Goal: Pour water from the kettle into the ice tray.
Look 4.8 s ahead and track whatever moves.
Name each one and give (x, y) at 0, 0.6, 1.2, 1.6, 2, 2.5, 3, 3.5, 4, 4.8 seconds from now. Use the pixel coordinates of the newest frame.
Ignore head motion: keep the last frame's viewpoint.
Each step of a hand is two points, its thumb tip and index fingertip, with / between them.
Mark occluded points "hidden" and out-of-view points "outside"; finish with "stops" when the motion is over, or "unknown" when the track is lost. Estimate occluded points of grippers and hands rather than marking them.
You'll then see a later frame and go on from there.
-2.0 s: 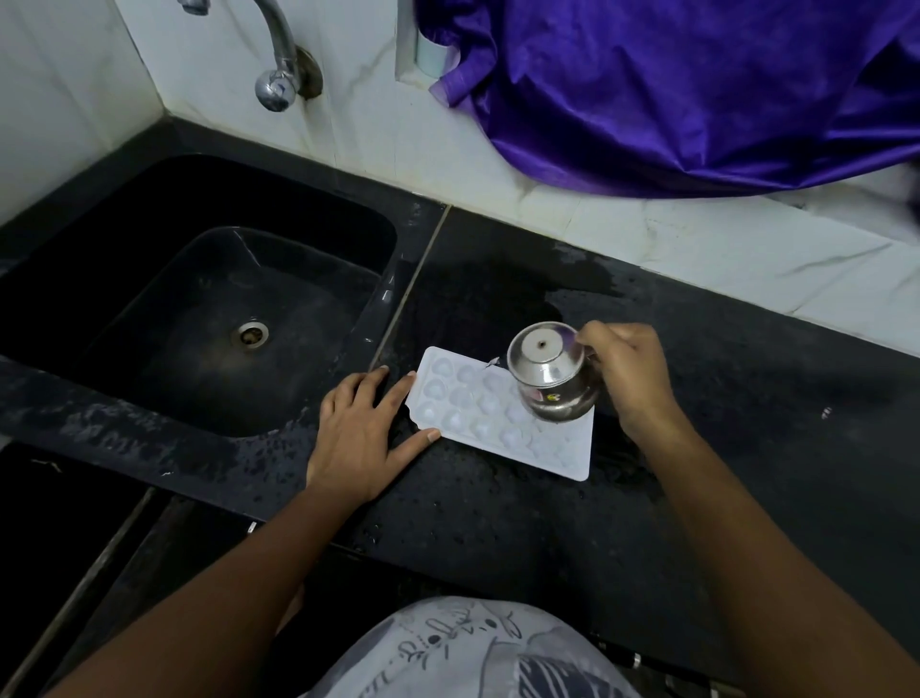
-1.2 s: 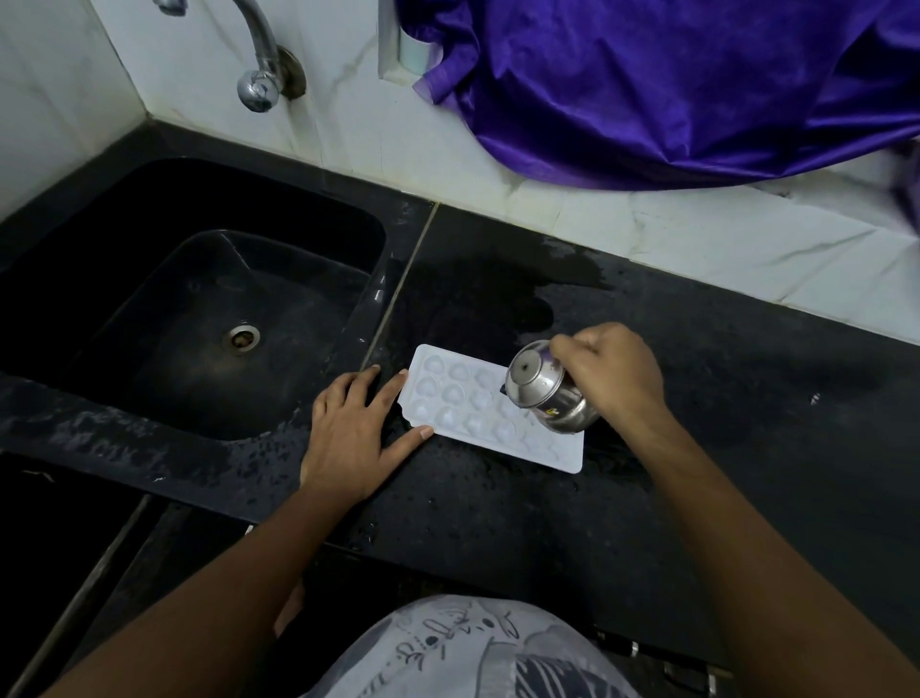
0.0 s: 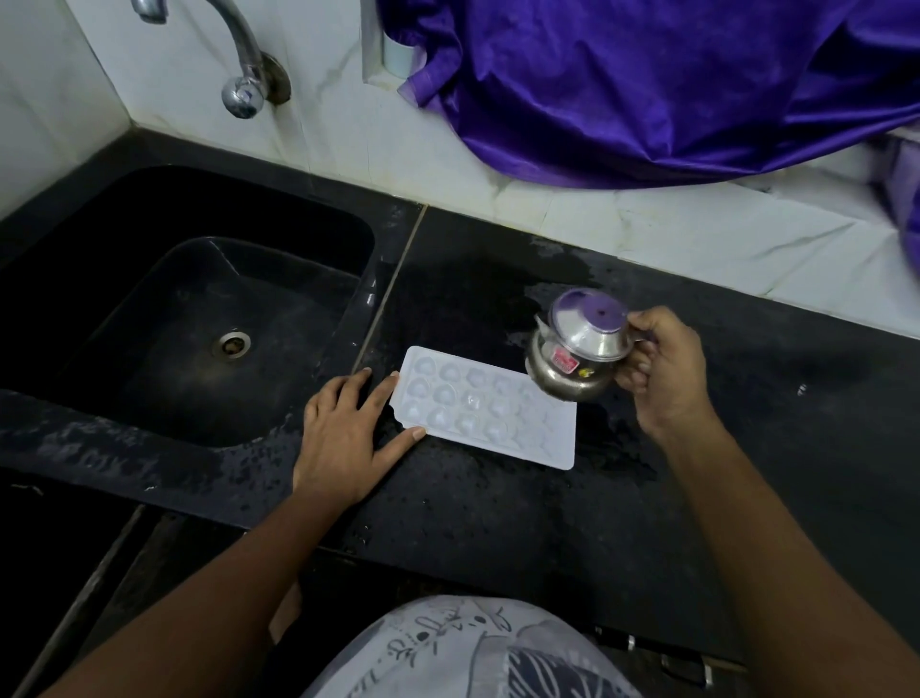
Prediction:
small steel kettle: (579, 344) (565, 396) (601, 369) (609, 374) (598, 405) (620, 400) (660, 384) (628, 413) (656, 413) (638, 442)
right hand: (624, 323)/(635, 349) (564, 348)/(586, 383) (647, 341)/(664, 368) (649, 343)/(657, 375) (608, 362)/(631, 401) (642, 362)/(658, 397) (710, 363)/(722, 391) (638, 370)/(665, 410) (700, 382)/(706, 410) (655, 402)/(684, 444)

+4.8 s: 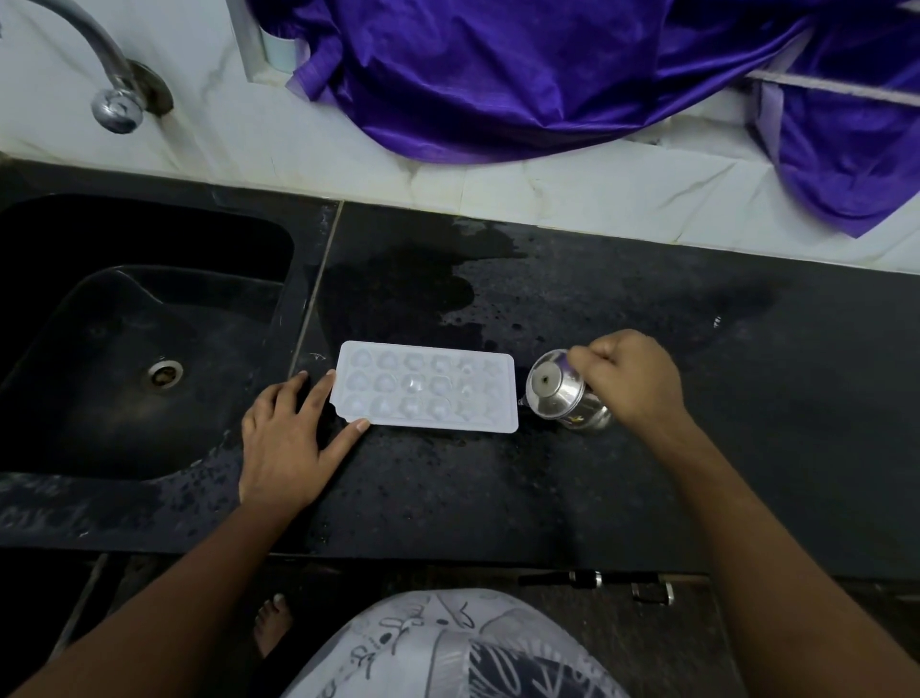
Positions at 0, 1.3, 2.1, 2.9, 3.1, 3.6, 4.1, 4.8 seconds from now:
small steel kettle: (566, 391) (536, 391) (566, 362) (488, 386) (484, 383) (526, 364) (477, 360) (470, 366)
right hand: (575, 351)/(606, 384) (542, 346)/(570, 381) (610, 331)/(622, 354) (482, 335)/(515, 369) (480, 334)/(512, 366) (557, 324)/(576, 347) (486, 313)/(513, 344) (470, 320)/(502, 349)

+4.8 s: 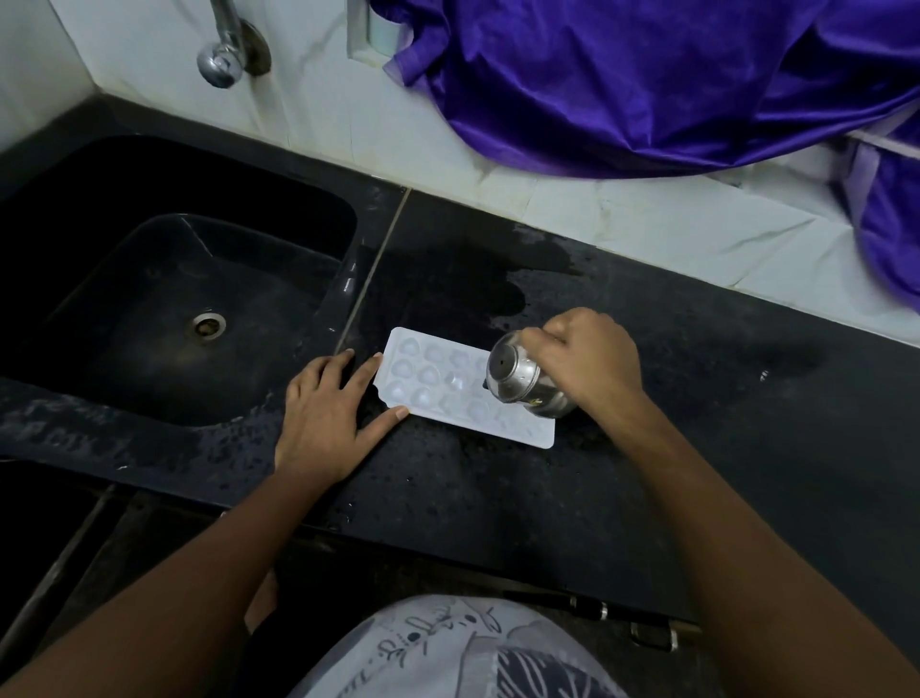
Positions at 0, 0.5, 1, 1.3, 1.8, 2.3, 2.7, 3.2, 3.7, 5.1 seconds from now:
small steel kettle: (526, 376) (544, 356) (482, 373) (480, 366) (515, 339) (462, 358) (452, 356) (486, 344) (472, 302) (456, 238)
left hand: (398, 405)/(373, 357) (399, 404)/(373, 356) (399, 405)/(372, 358) (399, 405)/(372, 358) (400, 404)/(373, 358) (400, 404)/(373, 357) (399, 404)/(373, 357) (400, 404)/(372, 358) (391, 352)/(370, 328) (406, 230)/(411, 237)
right hand: (534, 330)/(564, 366) (580, 321)/(597, 344) (479, 326)/(511, 355) (479, 321)/(510, 353) (547, 299)/(557, 323) (461, 313)/(491, 344) (445, 307)/(474, 339) (512, 303)/(522, 328) (506, 283)/(514, 309) (484, 260)/(484, 269)

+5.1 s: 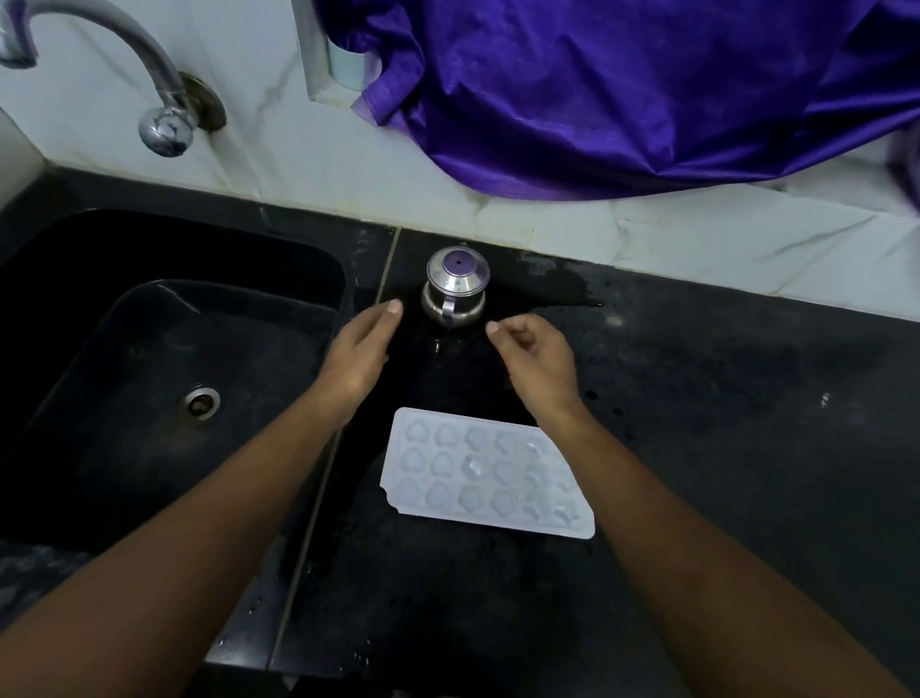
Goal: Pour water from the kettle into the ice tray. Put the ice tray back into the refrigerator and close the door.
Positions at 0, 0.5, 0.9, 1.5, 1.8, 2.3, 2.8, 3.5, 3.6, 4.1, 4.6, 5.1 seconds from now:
white plastic ice tray: (487, 472) (487, 472) (482, 474) (315, 446) (190, 467) (25, 557) outside hidden hidden hidden hidden hidden
left hand: (397, 304)/(404, 304) (372, 444)/(373, 423) (364, 470)/(381, 459) (173, 476)/(191, 466) (41, 531)/(63, 518) outside outside unknown
right hand: (492, 324)/(493, 333) (600, 466)/(597, 451) (587, 487)/(574, 469) (428, 431)/(416, 409) (317, 421)/(302, 403) (147, 443)/(112, 437) outside outside unknown

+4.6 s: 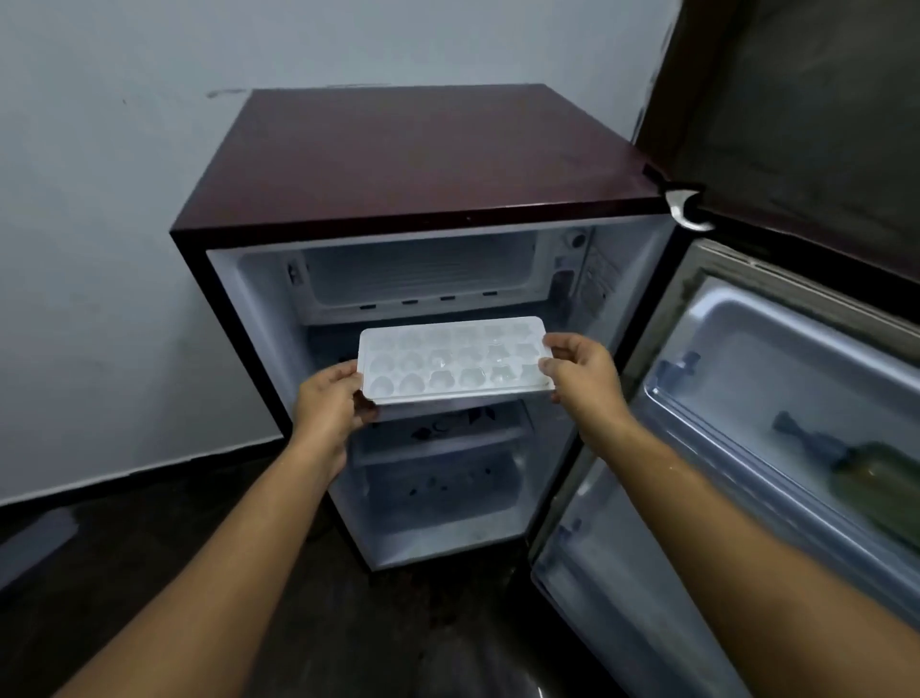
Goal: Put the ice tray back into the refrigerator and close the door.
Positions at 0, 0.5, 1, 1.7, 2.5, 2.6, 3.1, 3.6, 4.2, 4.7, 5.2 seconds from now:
white plastic ice tray: (454, 360) (436, 301) (422, 286) (420, 277) (417, 261) (417, 263) (414, 248) stops
maroon refrigerator door: (747, 496) (747, 496) (747, 496) (747, 496) (747, 496) (747, 496) (747, 496) (747, 496) (747, 496) (753, 494) (733, 534)
left hand: (360, 381)/(368, 366) (351, 314)/(350, 298) (341, 301)/(348, 281) (406, 345)/(370, 302) (418, 330)/(371, 272) (420, 337)/(372, 282) (445, 463)/(401, 398) (542, 688)/(512, 563) outside outside outside
right hand: (545, 362)/(543, 341) (515, 300)/(506, 280) (499, 281)/(489, 263) (470, 329)/(488, 289) (451, 304)/(476, 266) (453, 313)/(476, 276) (471, 434)/(484, 394) (634, 675)/(664, 620) outside outside outside

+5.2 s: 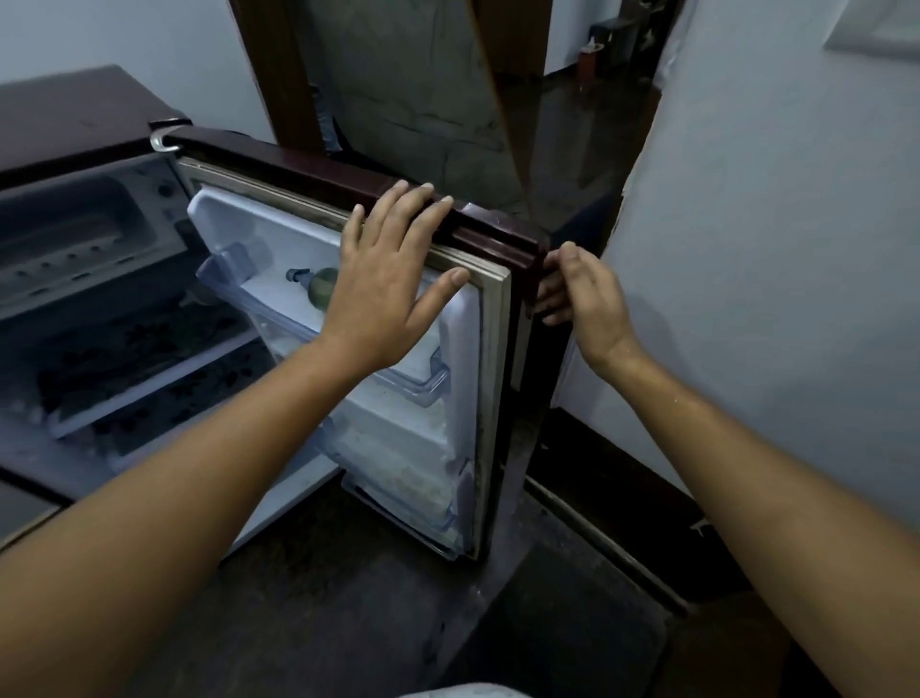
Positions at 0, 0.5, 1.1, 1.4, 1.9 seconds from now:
maroon refrigerator door: (381, 360) (314, 401) (83, 461) outside outside
left hand: (458, 262)/(437, 200) (244, 363)/(220, 283) outside outside outside
right hand: (564, 244)/(537, 267) (370, 336)/(398, 390) (17, 467)/(92, 551) outside outside

